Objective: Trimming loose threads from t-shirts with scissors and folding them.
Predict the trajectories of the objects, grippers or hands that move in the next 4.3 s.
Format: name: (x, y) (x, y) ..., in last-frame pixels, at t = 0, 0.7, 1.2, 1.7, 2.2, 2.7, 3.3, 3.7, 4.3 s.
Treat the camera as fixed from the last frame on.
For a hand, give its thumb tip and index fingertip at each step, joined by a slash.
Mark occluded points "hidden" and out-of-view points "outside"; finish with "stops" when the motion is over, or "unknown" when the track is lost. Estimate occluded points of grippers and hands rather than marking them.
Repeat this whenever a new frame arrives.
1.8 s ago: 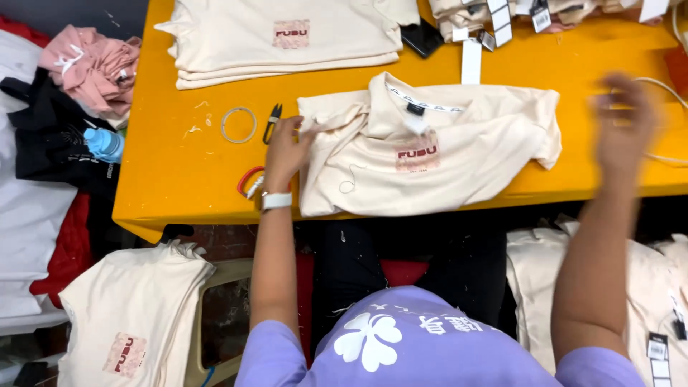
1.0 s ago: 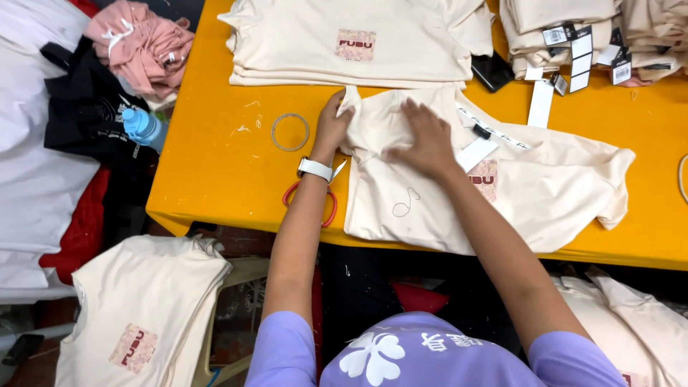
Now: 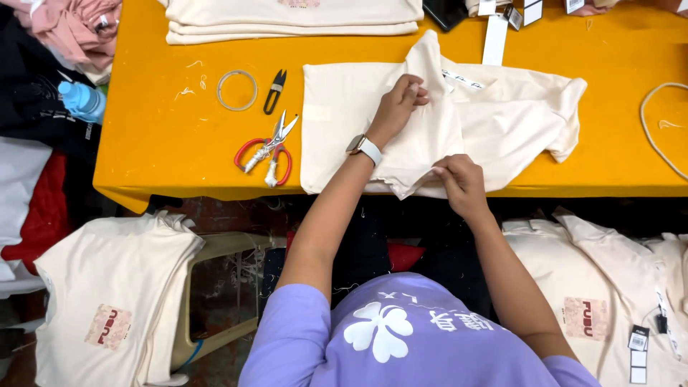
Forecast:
left hand: (417, 87)/(425, 86) (364, 164)/(358, 156) (343, 156)/(350, 132) (345, 166)/(346, 135) (356, 178)/(360, 148) (391, 188)/(380, 162) (388, 187)/(392, 167) (452, 168)/(462, 145) (267, 154)/(250, 148)
right hand: (433, 164)/(429, 170) (453, 154)/(468, 156) (496, 158)/(479, 147) (506, 163)/(483, 151) (510, 159)/(480, 139) (534, 161)/(488, 129) (483, 163)/(451, 130) (474, 150)/(452, 149) (418, 164)/(441, 149)

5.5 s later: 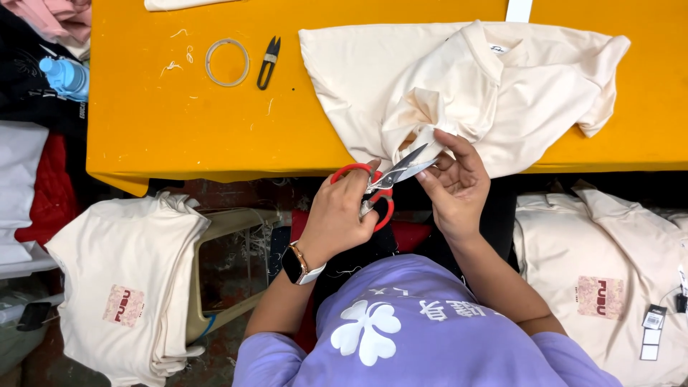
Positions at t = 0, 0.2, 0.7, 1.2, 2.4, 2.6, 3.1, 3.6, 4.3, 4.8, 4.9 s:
red-handled scissors: (381, 184) (382, 184) (378, 160) (401, 149) (348, 143) (359, 171) (368, 172) (397, 141) (391, 136) (399, 139) (410, 142)
left hand: (368, 210)/(377, 169) (369, 210)/(377, 178) (399, 172)/(391, 157) (407, 167)/(400, 143) (367, 162)/(354, 140) (342, 193)/(348, 167) (348, 192)/(358, 171) (403, 162)/(395, 134) (406, 158)/(400, 133) (411, 158)/(404, 131) (415, 162)/(409, 134)
right hand: (416, 172)/(440, 135) (417, 171)/(441, 134) (418, 166)/(442, 123) (418, 168)/(439, 124) (431, 163)/(448, 118) (430, 163)/(451, 114) (426, 164)/(449, 117) (421, 165)/(442, 122) (423, 162)/(443, 118) (425, 163)/(445, 120) (423, 165)/(442, 124)

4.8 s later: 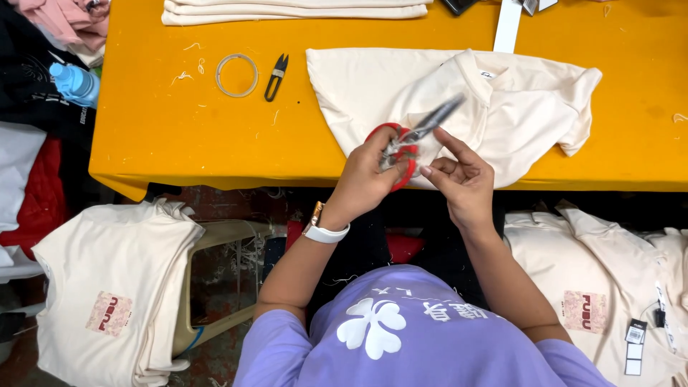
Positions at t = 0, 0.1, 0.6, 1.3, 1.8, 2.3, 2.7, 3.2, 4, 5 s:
cream FUBU t-shirt: (449, 114) (450, 113) (450, 113) (452, 112) (453, 112) (447, 116) (432, 118) (442, 114) (449, 117) (449, 107)
red-handled scissors: (404, 143) (414, 146) (415, 151) (363, 174) (258, 132) (250, 120) stops
left hand: (412, 164)/(406, 139) (416, 168)/(411, 142) (414, 175)/(414, 151) (336, 192)/(352, 168) (268, 146)/(258, 135) (246, 130)/(238, 128) (346, 133)/(342, 116) (418, 154)/(430, 141) (443, 160)/(446, 178) (402, 149)/(405, 122)
right hand: (423, 171)/(442, 133) (422, 174)/(439, 137) (419, 175)/(436, 137) (419, 175)/(439, 133) (424, 173)/(444, 129) (512, 143)/(507, 126) (529, 97)/(532, 90) (471, 165)/(493, 129) (573, 183)/(567, 192) (579, 172)/(558, 119)

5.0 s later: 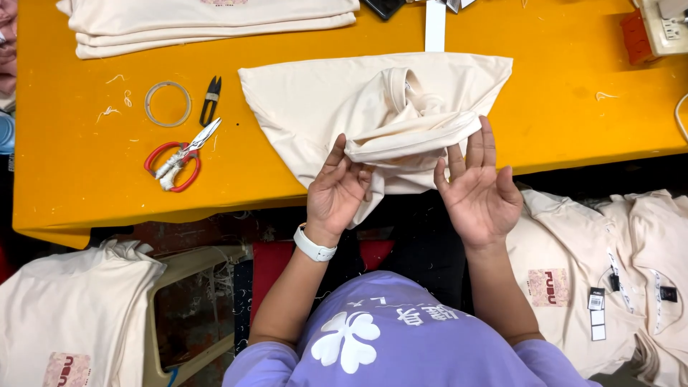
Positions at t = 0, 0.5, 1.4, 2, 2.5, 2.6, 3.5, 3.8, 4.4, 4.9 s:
left hand: (344, 164)/(344, 137) (335, 172)/(348, 130) (375, 193)/(373, 161) (374, 185)/(371, 171) (373, 184)/(368, 171) (372, 184)/(368, 171) (383, 161)/(398, 180) (378, 160)/(390, 178) (384, 165)/(388, 184) (392, 161)/(397, 182)
right hand: (509, 169)/(486, 118) (499, 165)/(480, 137) (465, 173)/(469, 165) (389, 192)/(387, 206) (390, 192)/(385, 201) (389, 193)/(387, 202) (384, 157)/(400, 174) (411, 145)/(422, 168) (406, 157)/(404, 173) (371, 165)/(401, 185)

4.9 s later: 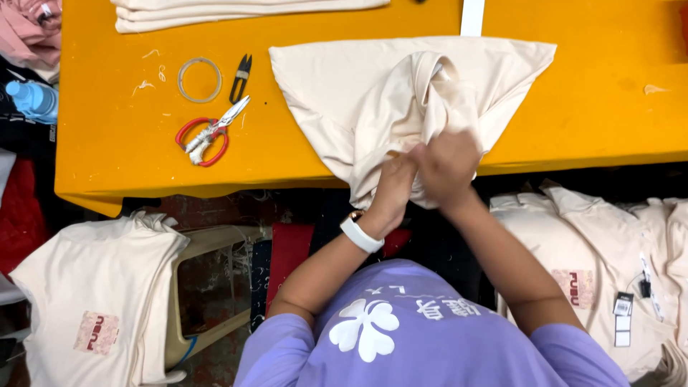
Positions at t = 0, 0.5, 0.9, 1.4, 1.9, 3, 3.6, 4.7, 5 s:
left hand: (422, 144)/(425, 166) (415, 142)/(416, 180) (411, 139)/(412, 175) (417, 138)/(419, 161) (414, 137)/(416, 169) (409, 141)/(409, 179) (416, 127)/(416, 157) (393, 131)/(407, 159) (422, 156)/(417, 164)
right hand: (402, 146)/(430, 168) (443, 126)/(455, 167) (452, 125)/(452, 167) (401, 143)/(425, 148) (436, 117)/(459, 158) (444, 116)/(444, 160) (401, 136)/(417, 153) (436, 94)/(443, 141) (429, 98)/(437, 147)

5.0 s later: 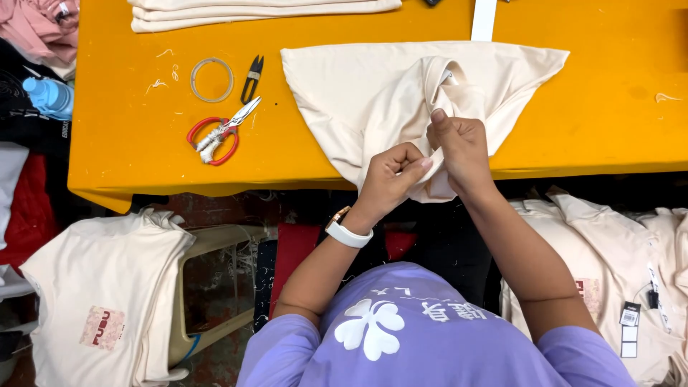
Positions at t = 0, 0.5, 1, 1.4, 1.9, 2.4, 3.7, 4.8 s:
left hand: (431, 160)/(426, 169) (427, 165)/(427, 169) (429, 169)/(431, 168) (419, 168)/(432, 154) (421, 177)/(429, 156) (419, 188)/(430, 168) (425, 171)/(425, 184) (373, 158)/(379, 130)
right hand: (439, 103)/(446, 152) (449, 99)/(450, 151) (450, 102)/(452, 154) (483, 105)/(464, 156) (508, 133)/(489, 171) (525, 150)/(518, 185) (440, 180)/(434, 181) (641, 126)/(618, 135)

